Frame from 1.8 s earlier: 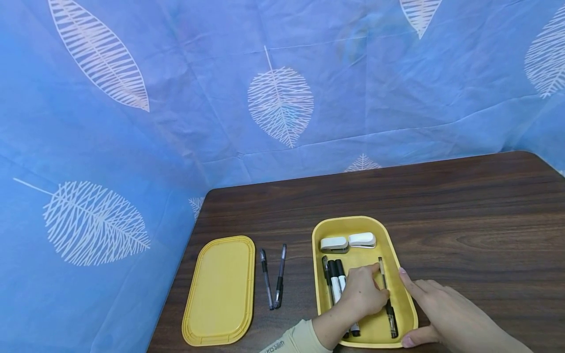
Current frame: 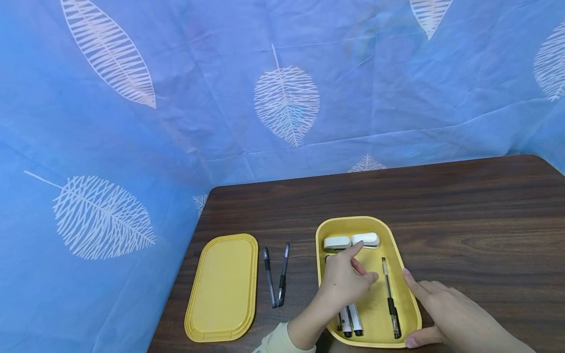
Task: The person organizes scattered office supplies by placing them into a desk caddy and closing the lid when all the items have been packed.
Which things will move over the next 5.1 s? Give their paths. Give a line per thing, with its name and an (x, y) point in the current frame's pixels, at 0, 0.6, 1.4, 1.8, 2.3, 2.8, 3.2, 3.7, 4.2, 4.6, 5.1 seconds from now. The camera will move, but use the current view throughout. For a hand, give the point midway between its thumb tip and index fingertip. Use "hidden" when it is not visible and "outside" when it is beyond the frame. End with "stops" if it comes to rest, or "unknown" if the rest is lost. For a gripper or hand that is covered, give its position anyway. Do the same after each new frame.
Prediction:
left hand: (377, 257) (373, 245) (353, 229) (321, 210) (305, 215) (290, 223) (286, 236) (288, 246) (287, 250) (287, 256) (287, 260)

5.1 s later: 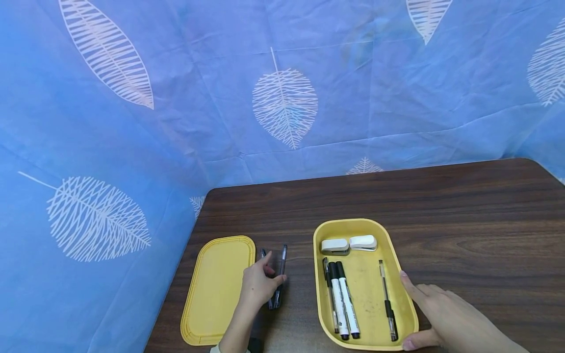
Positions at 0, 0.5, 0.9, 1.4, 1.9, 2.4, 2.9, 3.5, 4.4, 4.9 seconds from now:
clear gel pen with black cap: (282, 277) (281, 277) (281, 277) (281, 278) (280, 272) (284, 264) (292, 257) (318, 260) (360, 276) (368, 285)
left hand: (285, 263) (287, 266) (287, 267) (287, 269) (287, 263) (289, 254) (299, 248) (324, 250) (364, 262) (373, 269)

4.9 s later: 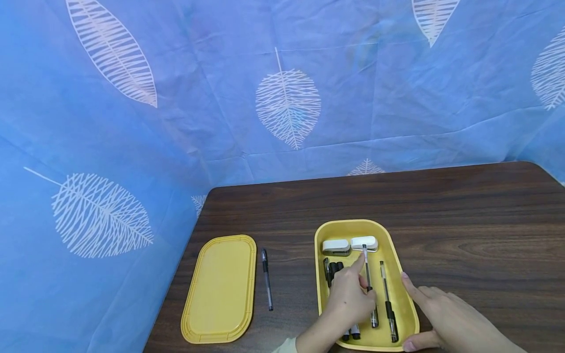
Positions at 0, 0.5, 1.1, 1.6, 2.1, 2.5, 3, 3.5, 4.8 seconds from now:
clear gel pen with black cap: (369, 285) (374, 291) (373, 293) (373, 295) (373, 296) stops
left hand: (374, 270) (378, 276) (378, 280) (378, 281) (379, 282) (382, 284) (383, 285) (383, 284) (366, 258)

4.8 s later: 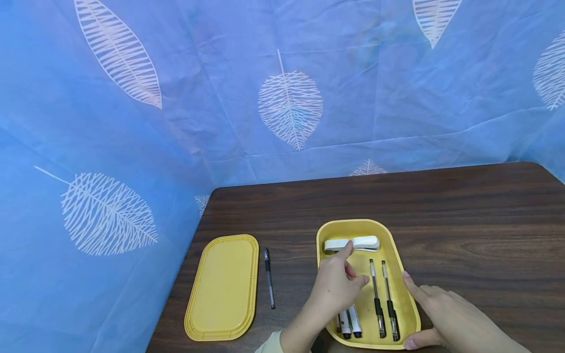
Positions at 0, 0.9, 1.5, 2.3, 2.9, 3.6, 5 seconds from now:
left hand: (367, 257) (322, 217) (277, 214) (262, 227) (266, 242) (272, 257) (274, 265)

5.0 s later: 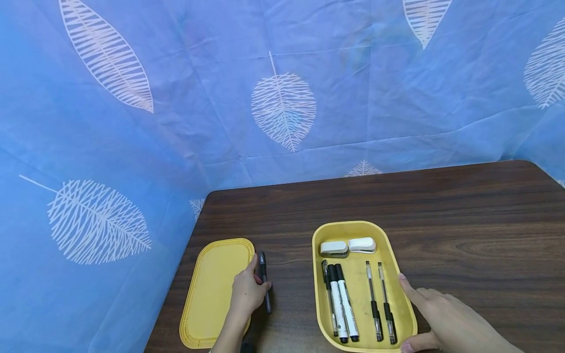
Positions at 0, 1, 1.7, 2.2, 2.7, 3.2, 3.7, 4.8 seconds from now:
clear gel pen with black cap: (266, 281) (265, 280) (268, 269) (286, 263) (308, 263) (328, 271) (343, 282) (351, 290)
left hand: (270, 268) (268, 269) (274, 256) (290, 250) (311, 248) (333, 257) (346, 268) (354, 276)

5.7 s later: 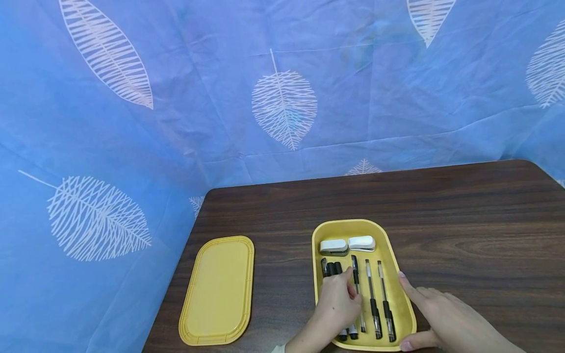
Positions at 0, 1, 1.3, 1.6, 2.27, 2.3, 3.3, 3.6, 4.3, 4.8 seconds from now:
left hand: (361, 280) (365, 285) (366, 288) (366, 288) (362, 279) (361, 278) (342, 244) (335, 235) (289, 219) (253, 221)

